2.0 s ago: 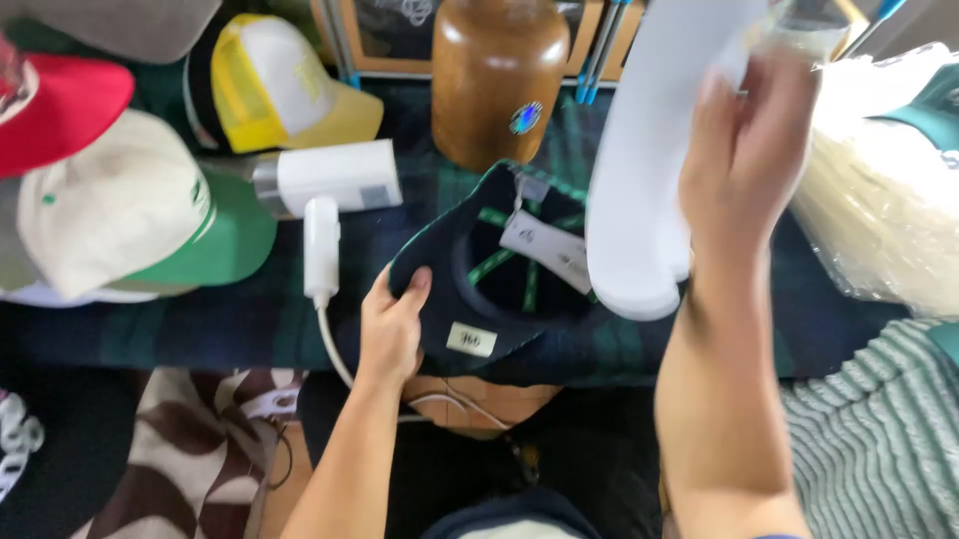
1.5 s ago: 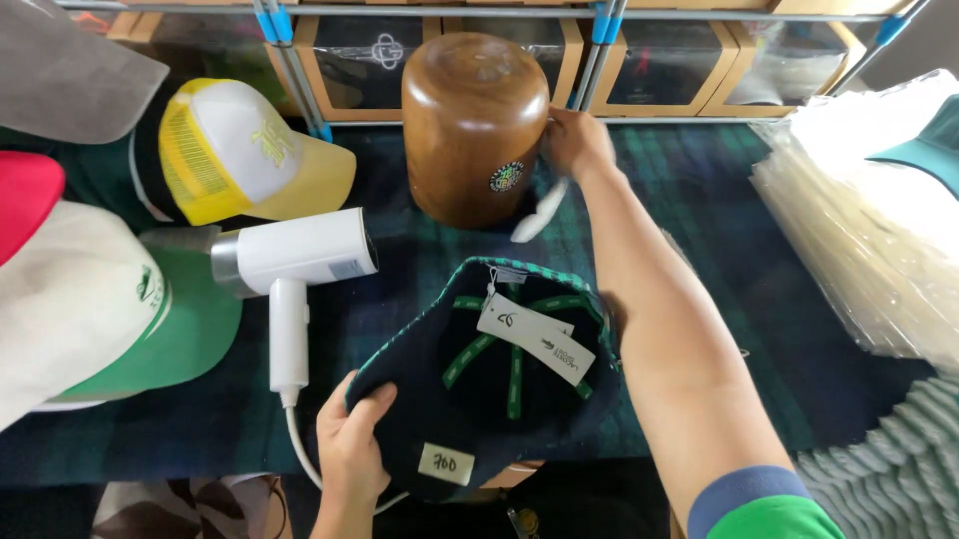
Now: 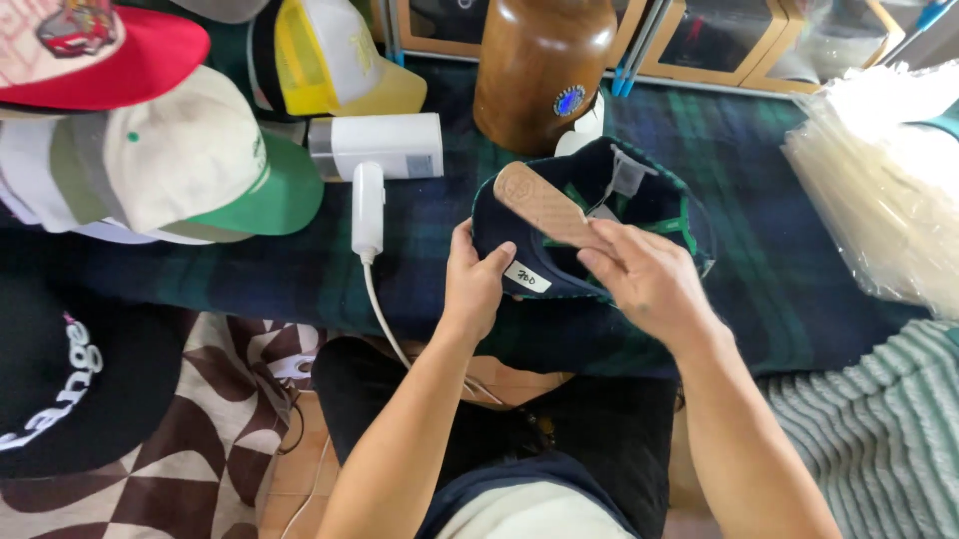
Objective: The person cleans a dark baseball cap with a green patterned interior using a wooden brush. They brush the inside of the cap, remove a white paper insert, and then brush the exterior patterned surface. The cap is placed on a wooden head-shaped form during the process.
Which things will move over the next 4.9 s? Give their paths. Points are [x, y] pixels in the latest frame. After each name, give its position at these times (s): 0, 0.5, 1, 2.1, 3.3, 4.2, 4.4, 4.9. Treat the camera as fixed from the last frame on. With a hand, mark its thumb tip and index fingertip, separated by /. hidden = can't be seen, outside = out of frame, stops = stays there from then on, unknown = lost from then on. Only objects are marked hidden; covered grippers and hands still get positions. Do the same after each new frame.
dark cap with green pattern: [596, 213] [588, 210] [565, 224] [550, 223] [595, 200] [555, 205] [572, 188] [569, 190]
wooden brush: [562, 217] [527, 245] [584, 141] [574, 170] [512, 241] [580, 159] [553, 200] [540, 286]
left hand: [510, 249]/[488, 222] [507, 259]/[500, 221] [510, 252]/[493, 220] [510, 248]/[492, 219] [514, 252]/[510, 231] [513, 256]/[495, 213] [484, 193]/[492, 183] [496, 203]/[496, 196]
right hand: [587, 253]/[593, 228] [546, 260]/[556, 237] [582, 177]/[610, 188] [583, 195]/[609, 194] [531, 258]/[563, 245] [591, 196]/[614, 210] [562, 233]/[576, 239] [557, 313]/[579, 314]

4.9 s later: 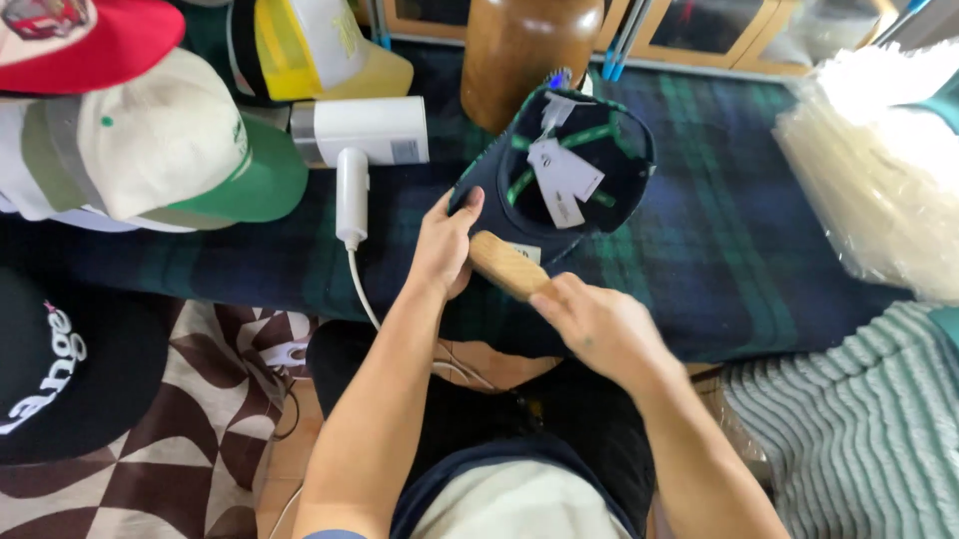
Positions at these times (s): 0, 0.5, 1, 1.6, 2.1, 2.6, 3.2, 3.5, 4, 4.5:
dark cap with green pattern: [551, 177] [543, 174] [564, 209] [553, 195] [559, 201] [534, 211] [531, 206] [534, 195] [534, 200] [542, 204]
wooden brush: [521, 274] [616, 231] [589, 236] [527, 260] [634, 231] [588, 209] [546, 211] [522, 212] [554, 214] [572, 198]
left hand: [478, 190]/[478, 183] [475, 222]/[483, 204] [492, 235]/[484, 218] [478, 238]/[480, 216] [496, 258]/[480, 246] [485, 268]/[459, 204] [486, 269]/[463, 209] [489, 268]/[462, 213] [490, 271]/[467, 209] [493, 258]/[475, 213]
right hand: [538, 301]/[562, 301] [613, 271]/[631, 241] [612, 278]/[624, 250] [559, 305]/[556, 290] [644, 267]/[646, 246] [604, 232]/[606, 226] [577, 216]/[577, 212] [545, 235]/[551, 227] [581, 226]/[583, 228] [589, 225]/[598, 227]

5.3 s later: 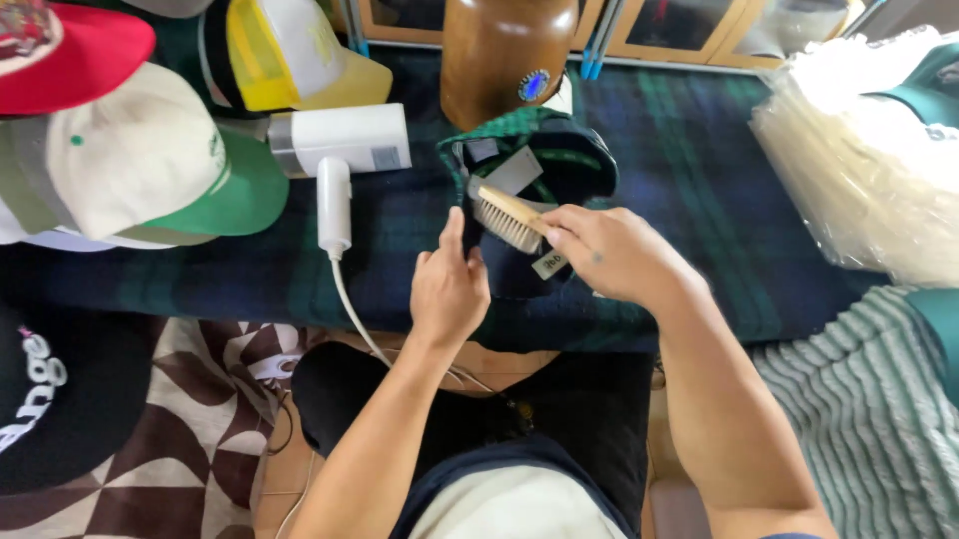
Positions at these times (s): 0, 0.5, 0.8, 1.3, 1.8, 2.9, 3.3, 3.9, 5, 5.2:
wooden brush: [524, 220] [541, 230] [495, 202] [555, 204] [574, 190] [583, 183] [530, 218] [569, 199] [645, 241] [627, 228]
left hand: [475, 255]/[456, 208] [476, 252]/[456, 206] [474, 254]/[451, 208] [475, 251]/[459, 208] [477, 246]/[460, 202] [452, 166]/[454, 148] [450, 186]/[451, 165] [480, 258]/[423, 213] [448, 186]/[435, 136] [466, 179]/[455, 127]
right hand: [557, 232]/[547, 230] [570, 240]/[567, 241] [538, 237]/[532, 233] [575, 221]/[587, 221] [596, 210]/[601, 209] [592, 220]/[600, 217] [548, 240]/[543, 236] [580, 228]/[580, 214] [669, 268]/[672, 249] [638, 226]/[623, 195]

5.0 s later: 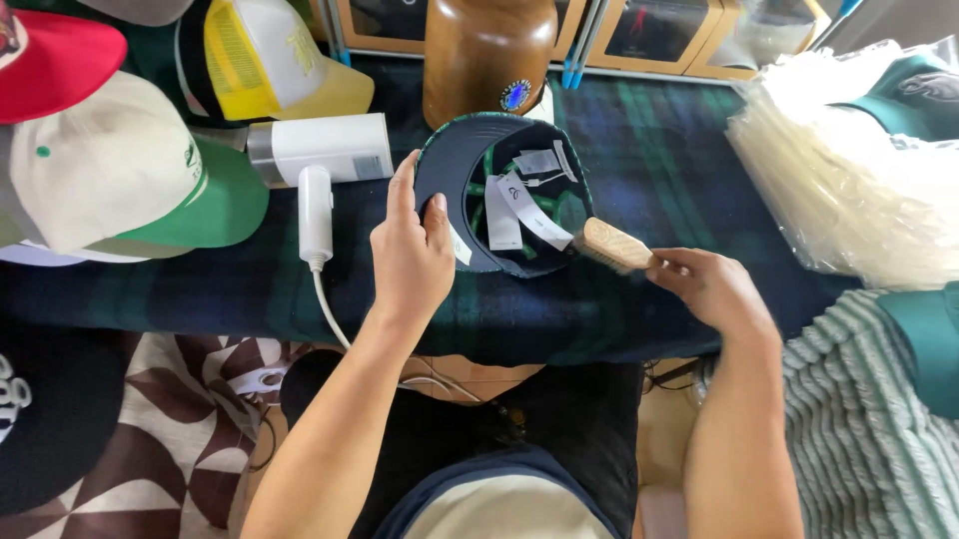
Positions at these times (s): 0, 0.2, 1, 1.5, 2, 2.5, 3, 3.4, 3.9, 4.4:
dark cap with green pattern: [503, 195] [516, 192] [500, 130] [491, 130] [500, 141] [492, 142] [509, 152] [503, 146] [500, 140] [490, 199]
wooden brush: [629, 252] [611, 239] [638, 271] [638, 271] [638, 271] [638, 271] [638, 271] [638, 271] [638, 271] [684, 228]
left hand: [433, 199]/[419, 150] [451, 192]/[439, 141] [427, 129]/[406, 57] [424, 130]/[401, 60] [436, 141]/[418, 69] [431, 142]/[406, 73] [442, 154]/[435, 84] [432, 154]/[417, 79] [412, 177]/[373, 133] [417, 241]/[387, 217]
right hand: [653, 277]/[656, 258] [623, 237]/[607, 206] [566, 154]/[608, 149] [582, 195]/[586, 204] [617, 155]/[623, 157] [615, 220]/[608, 185] [564, 172]/[578, 155] [535, 191]/[560, 181] [647, 180]/[658, 161] [686, 264]/[693, 264]

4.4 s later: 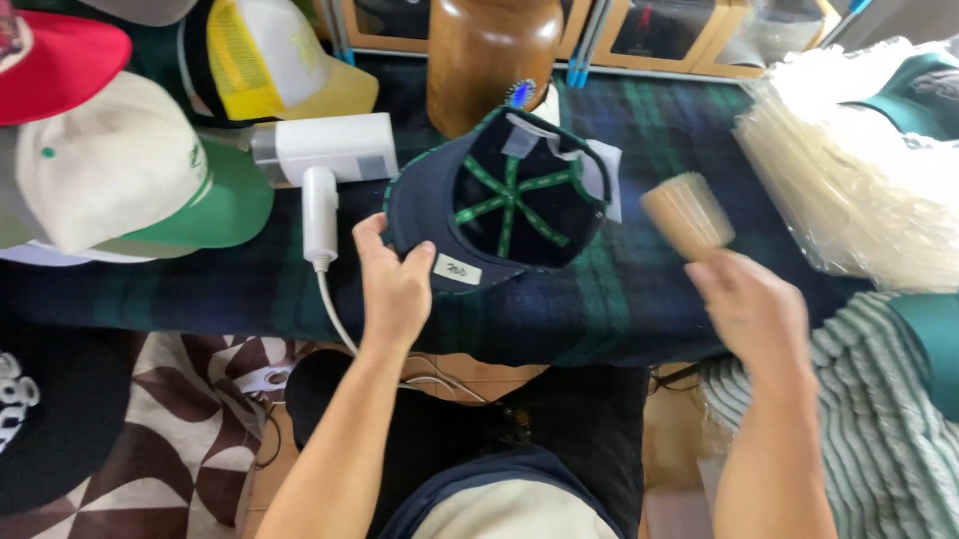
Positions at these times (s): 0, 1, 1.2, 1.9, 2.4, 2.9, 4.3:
dark cap with green pattern: [498, 201] [509, 197] [531, 205] [517, 206] [513, 207] [526, 222] [494, 217]
wooden brush: [697, 232] [561, 240] [526, 242] [543, 231] [531, 245] [577, 224] [605, 238]
left hand: [424, 244]/[394, 219] [425, 239]/[406, 201] [455, 240]/[440, 198] [445, 230]/[419, 208] [435, 234]/[401, 190] [452, 252]/[424, 197] [429, 239]/[399, 201]
right hand: [697, 267]/[703, 267] [581, 270]/[580, 260] [536, 274]/[530, 262] [564, 257]/[562, 251] [560, 282]/[563, 272] [585, 263]/[580, 230] [608, 269]/[607, 245]

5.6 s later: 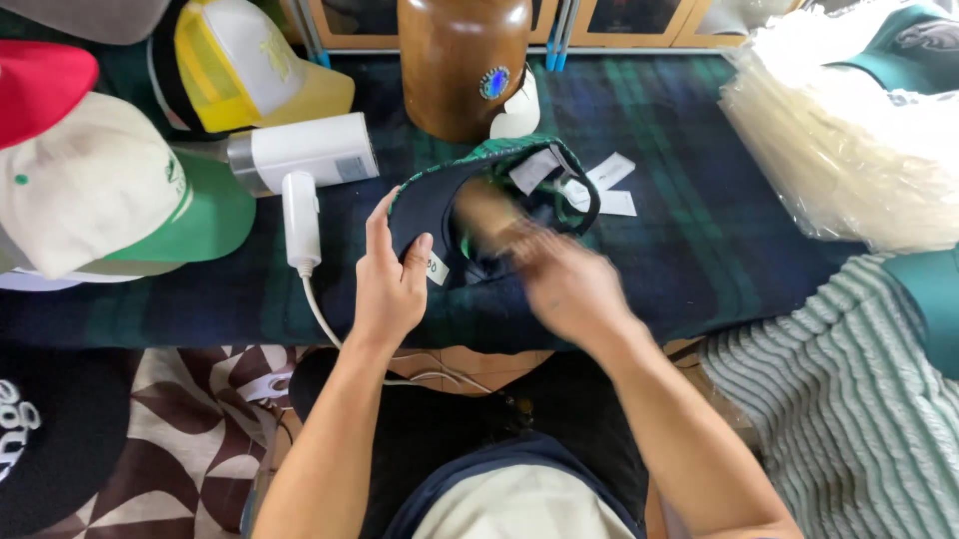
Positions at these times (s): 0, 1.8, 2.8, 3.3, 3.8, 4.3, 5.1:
dark cap with green pattern: [491, 210] [495, 136] [573, 188] [569, 202] [565, 195] [572, 191] [561, 180]
wooden brush: [498, 222] [710, 54] [539, 233] [502, 272] [551, 234] [533, 229] [518, 225]
left hand: [423, 238]/[401, 195] [492, 41]/outside [572, 141]/[584, 122] [575, 146]/[593, 117] [567, 136]/[583, 107] [573, 139]/[592, 112] [555, 126]/[558, 115]
right hand: [534, 257]/[531, 241] [611, 92]/[668, 101] [559, 265]/[559, 251] [532, 296]/[519, 269] [591, 264]/[570, 246] [565, 258]/[547, 244] [550, 256]/[550, 253]

